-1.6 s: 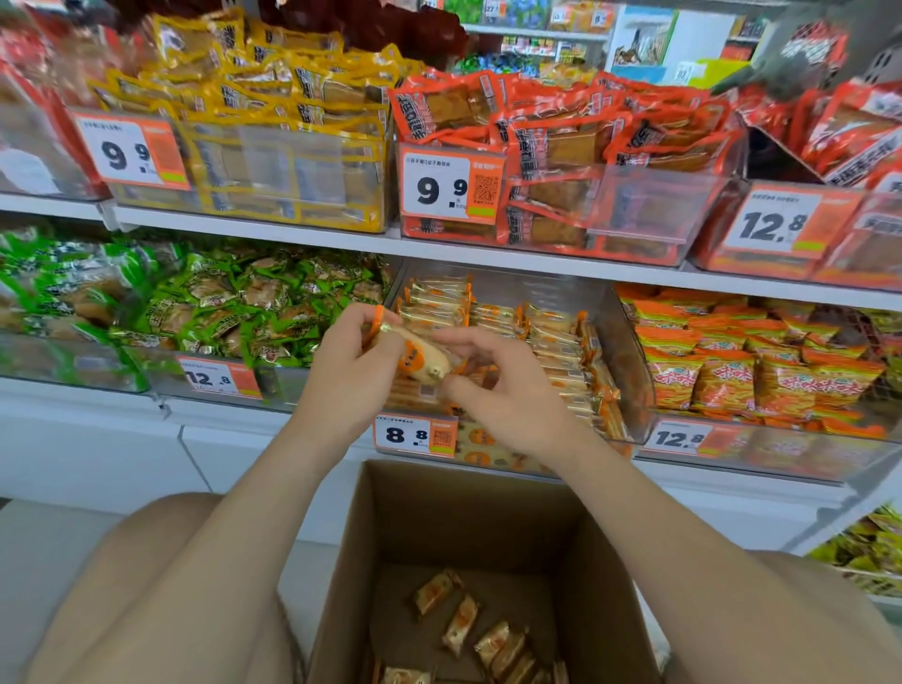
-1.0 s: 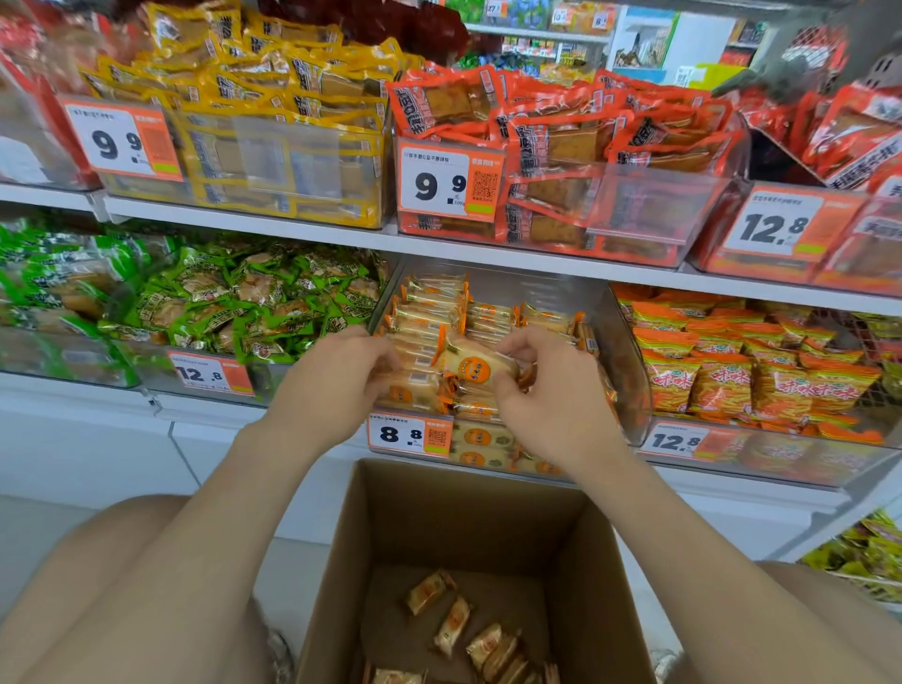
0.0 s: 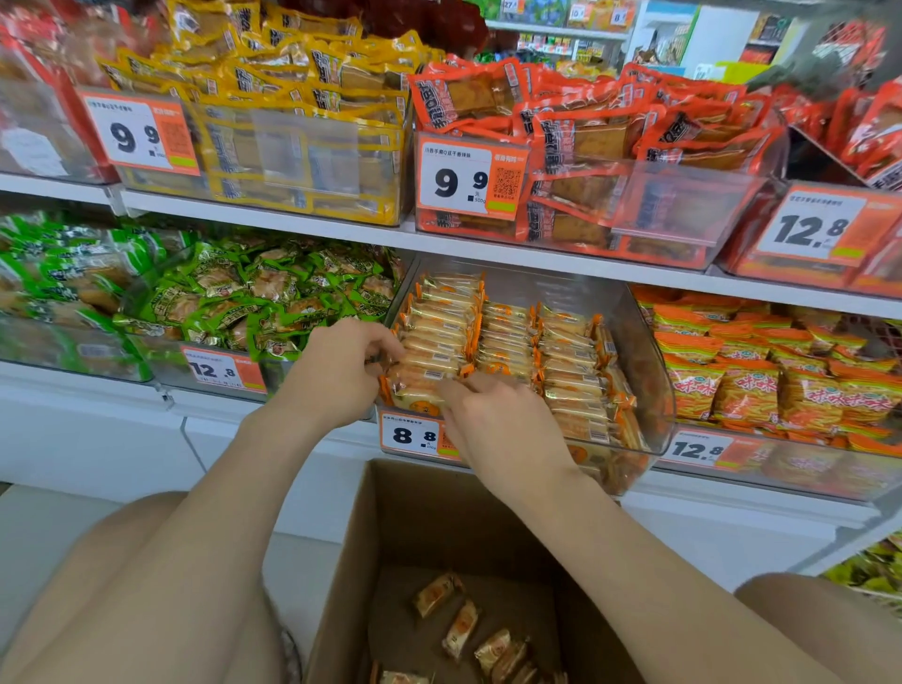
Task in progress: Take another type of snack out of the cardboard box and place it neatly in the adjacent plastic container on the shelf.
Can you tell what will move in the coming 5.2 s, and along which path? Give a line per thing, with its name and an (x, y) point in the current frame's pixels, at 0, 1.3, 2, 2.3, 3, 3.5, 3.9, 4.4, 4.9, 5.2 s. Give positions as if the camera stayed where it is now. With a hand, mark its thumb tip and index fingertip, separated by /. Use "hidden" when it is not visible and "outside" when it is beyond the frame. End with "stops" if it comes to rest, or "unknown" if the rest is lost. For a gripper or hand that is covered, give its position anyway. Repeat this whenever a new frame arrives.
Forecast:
yellow-orange wrapped cake: (435, 594) (435, 594) (435, 594) (435, 594) (449, 586) (440, 610) (467, 593) (489, 550) (517, 479) (527, 366)
yellow-orange wrapped cake: (461, 629) (461, 629) (461, 629) (461, 629) (464, 623) (478, 613) (500, 598) (511, 569) (537, 517) (536, 382)
left hand: (367, 365)/(399, 354) (492, 323)/(476, 284) (515, 399)/(511, 410) (464, 598)/(457, 605) (446, 620)/(447, 583) (434, 638)/(426, 607) (462, 617)/(462, 586) (483, 561)/(508, 538) (547, 500)/(551, 472) (539, 377)/(541, 333)
right hand: (467, 428)/(452, 400) (551, 315)/(531, 302) (555, 394)/(540, 401) (532, 596)/(530, 590) (478, 663)/(469, 635) (469, 639)/(469, 617) (502, 629)/(523, 559) (524, 566)/(515, 522) (543, 490)/(554, 436) (552, 397)/(549, 353)

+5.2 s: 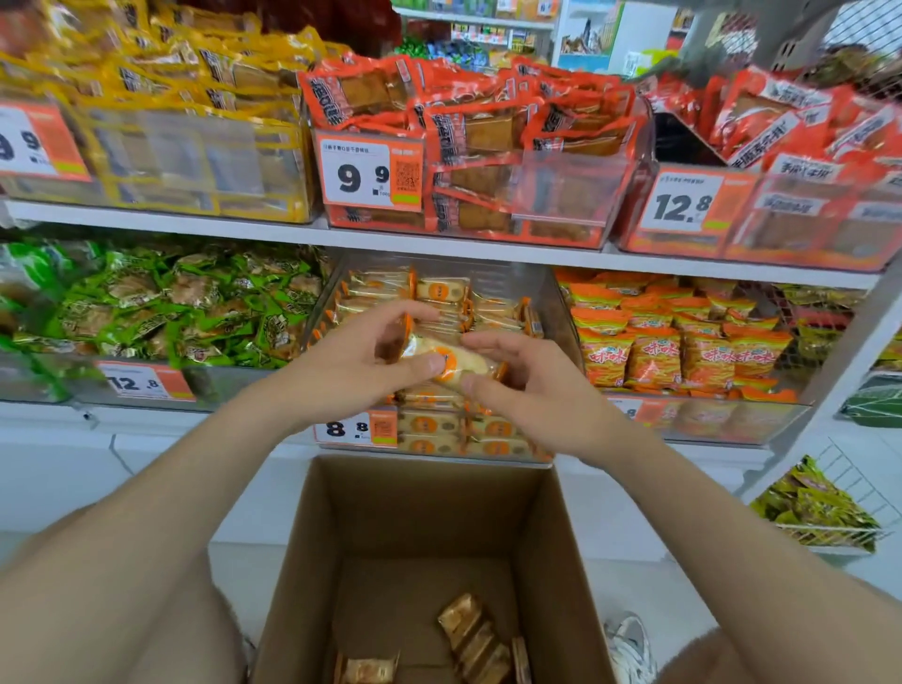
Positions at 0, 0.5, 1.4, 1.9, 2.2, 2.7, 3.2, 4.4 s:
yellow-orange wrapped cake: (440, 350) (446, 291) (442, 288) (442, 288) (442, 288) hidden hidden hidden
yellow-orange wrapped cake: (451, 364) (449, 308) stops
yellow-orange wrapped cake: (369, 670) (369, 670) (369, 670) (369, 670) (369, 670) (386, 672) (399, 635) (422, 358)
yellow-orange wrapped cake: (458, 613) (458, 613) (458, 613) (458, 613) (458, 613) (450, 618) (446, 604) (450, 368)
left hand: (445, 358)/(449, 317) (420, 325)/(403, 285) (428, 331)/(433, 322) (402, 577)/(402, 576) (367, 643)/(379, 642) (372, 680)/(374, 648) (387, 646)/(390, 629) (438, 377)/(432, 326)
right hand: (461, 376)/(461, 336) (469, 314)/(467, 285) (475, 325)/(467, 304) (475, 584)/(470, 582) (478, 643)/(478, 635) (457, 622)/(456, 587) (454, 616)/(457, 609) (439, 403)/(440, 348)

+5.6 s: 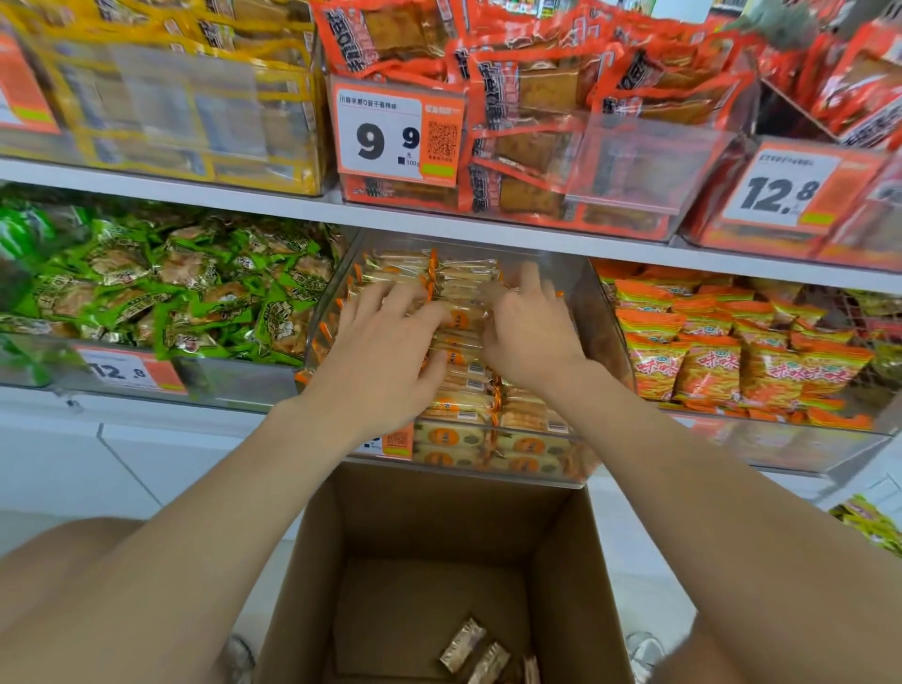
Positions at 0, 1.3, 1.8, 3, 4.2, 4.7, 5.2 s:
yellow-orange wrapped cake: (467, 292) hidden hidden (473, 314) hidden hidden hidden
yellow-orange wrapped cake: outside outside (454, 662) (481, 473) (481, 378) (454, 318) (461, 320)
yellow-orange wrapped cake: hidden outside (485, 631) (519, 458) (499, 395) (454, 334) (458, 343)
left hand: (444, 350)/(448, 321) outside (441, 631)/(440, 620) (463, 439)/(471, 406) (486, 400)/(467, 346) (365, 407)/(410, 321) (407, 407)/(428, 387)
right hand: (497, 330)/(490, 301) outside/(493, 667) (480, 649)/(491, 597) (530, 444)/(528, 387) (511, 415)/(520, 364) (475, 341)/(470, 300) (490, 364)/(478, 308)

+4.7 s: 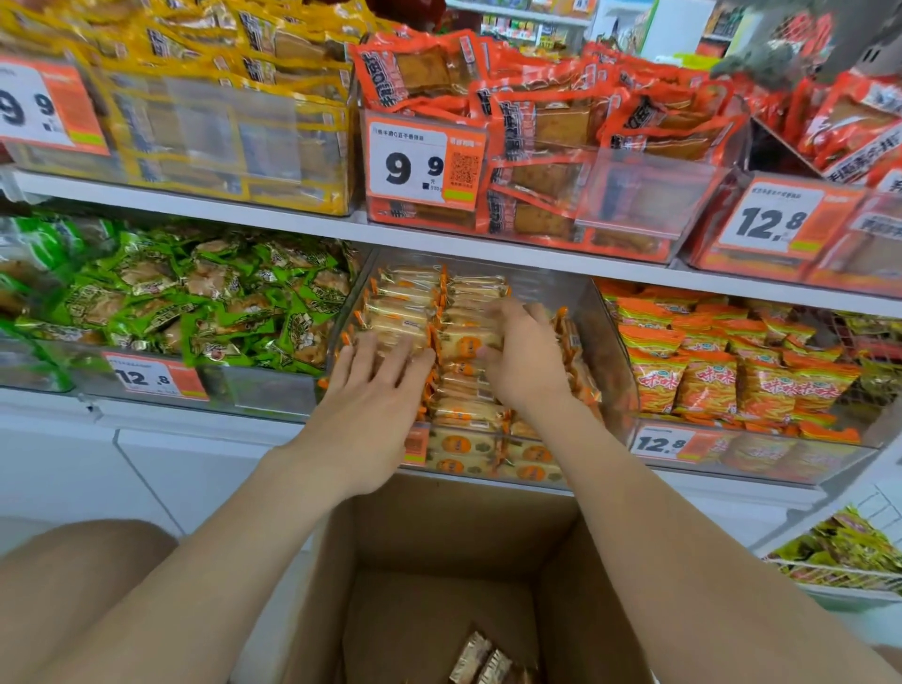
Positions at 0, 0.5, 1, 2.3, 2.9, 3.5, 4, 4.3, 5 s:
yellow-orange wrapped cake: (471, 657) (471, 657) (471, 657) (453, 550) (449, 465) (418, 381) hidden hidden hidden
yellow-orange wrapped cake: (493, 668) (493, 668) (493, 668) (475, 601) (488, 464) (508, 345) (463, 380) (458, 378) (461, 367)
left hand: (383, 415)/(428, 334) (428, 415)/(449, 396) (435, 643)/(437, 650) (427, 534)/(436, 526) (486, 441)/(458, 445) (444, 366)/(445, 367) (406, 413)/(421, 340) (404, 413)/(422, 344) outside
right hand: (486, 353)/(482, 315) (504, 376)/(492, 323) (515, 643)/(514, 630) (484, 614)/(484, 570) (515, 463)/(515, 442) (508, 369)/(512, 335) (484, 386)/(482, 353) (497, 389)/(476, 360) outside/(483, 669)

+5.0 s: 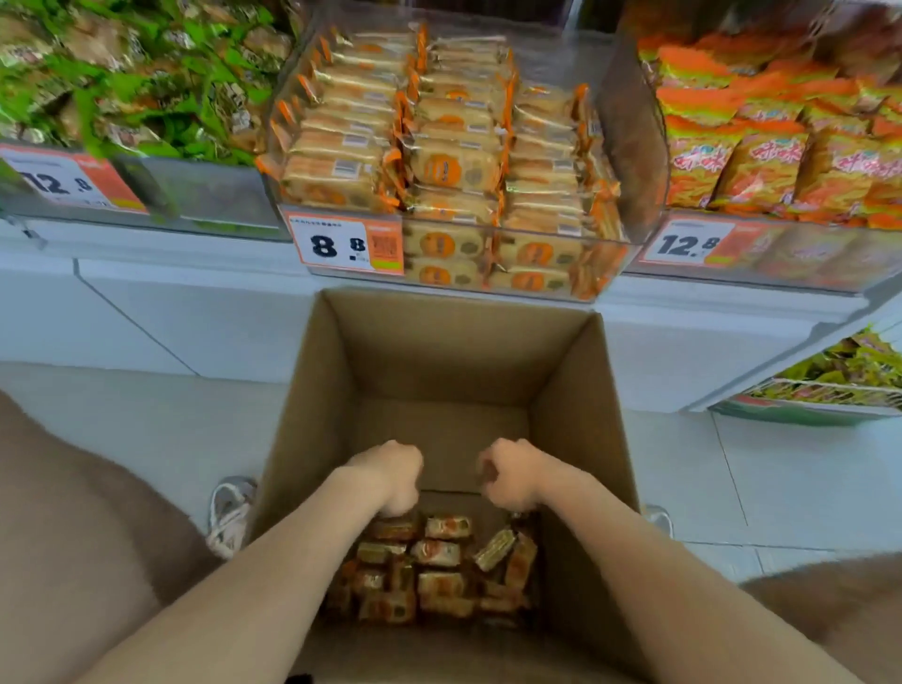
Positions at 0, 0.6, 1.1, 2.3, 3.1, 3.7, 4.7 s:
yellow-orange wrapped cake: (393, 529) (406, 530) (438, 464) (446, 169) (439, 158) (443, 170) (443, 170)
yellow-orange wrapped cake: (447, 527) (439, 525) (472, 457) (490, 173) (440, 187) (437, 198) (437, 198)
yellow-orange wrapped cake: (382, 499) (382, 499) (382, 499) (382, 499) (382, 499) (382, 499) (407, 499)
yellow-orange wrapped cake: (520, 492) (520, 492) (520, 492) (520, 492) (520, 492) (520, 492) (474, 469)
left hand: (405, 485)/(411, 484) (384, 514)/(391, 490) (428, 477)/(444, 429) (460, 237)/(460, 79) (337, 195)/(377, 134) (424, 328)/(426, 318) (390, 513)/(393, 490)
right hand: (490, 489)/(481, 470) (448, 534)/(453, 520) (486, 456)/(482, 430) (526, 177)/(510, 143) (480, 169)/(470, 138) (502, 300)/(482, 283) (471, 495)/(466, 473)

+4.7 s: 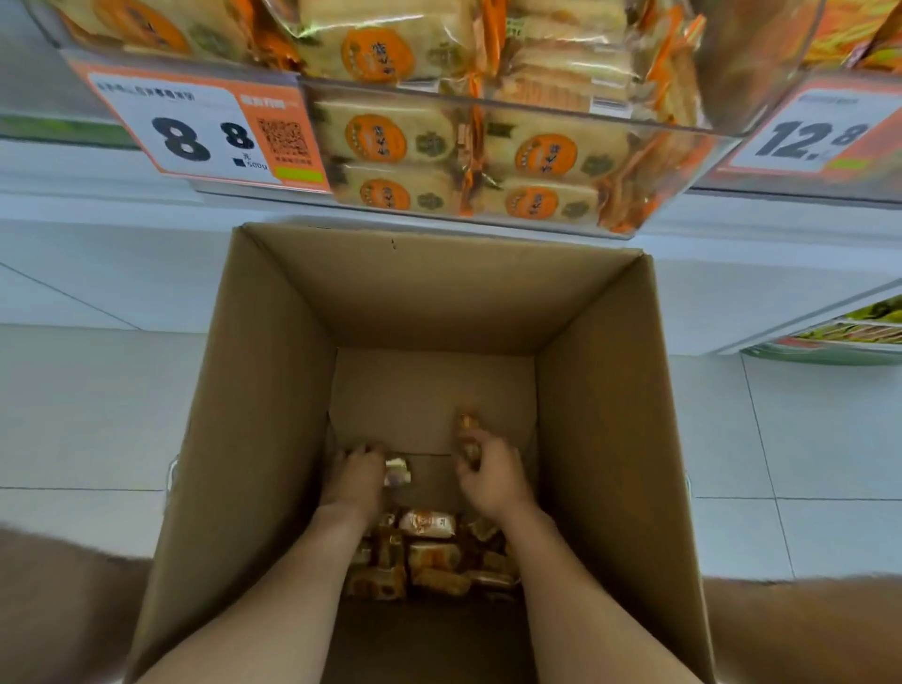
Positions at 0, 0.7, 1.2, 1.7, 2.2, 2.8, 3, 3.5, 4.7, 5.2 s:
yellow-orange wrapped cake: (393, 471) (399, 393) (389, 281) hidden outside outside outside outside hidden hidden
yellow-orange wrapped cake: (469, 436) (475, 382) hidden hidden outside outside outside outside hidden hidden
yellow-orange wrapped cake: (427, 523) (427, 523) (427, 523) (427, 523) (427, 523) (427, 523) (427, 523) (427, 523) (427, 523) (446, 488)
yellow-orange wrapped cake: (482, 527) (482, 527) (482, 527) hidden hidden hidden hidden hidden (492, 527) (488, 445)
left hand: (375, 483)/(378, 456) (386, 373)/(402, 386) (397, 153)/(422, 220) (595, 6)/outside outside outside outside (394, 66)/(405, 44) (424, 515)/(424, 497) (433, 503)/(430, 476)
right hand: (467, 465)/(460, 438) (484, 399)/(486, 331) (558, 193)/(480, 65) outside outside outside outside (596, 144)/(541, 85) (495, 533)/(504, 534) (477, 471)/(480, 454)

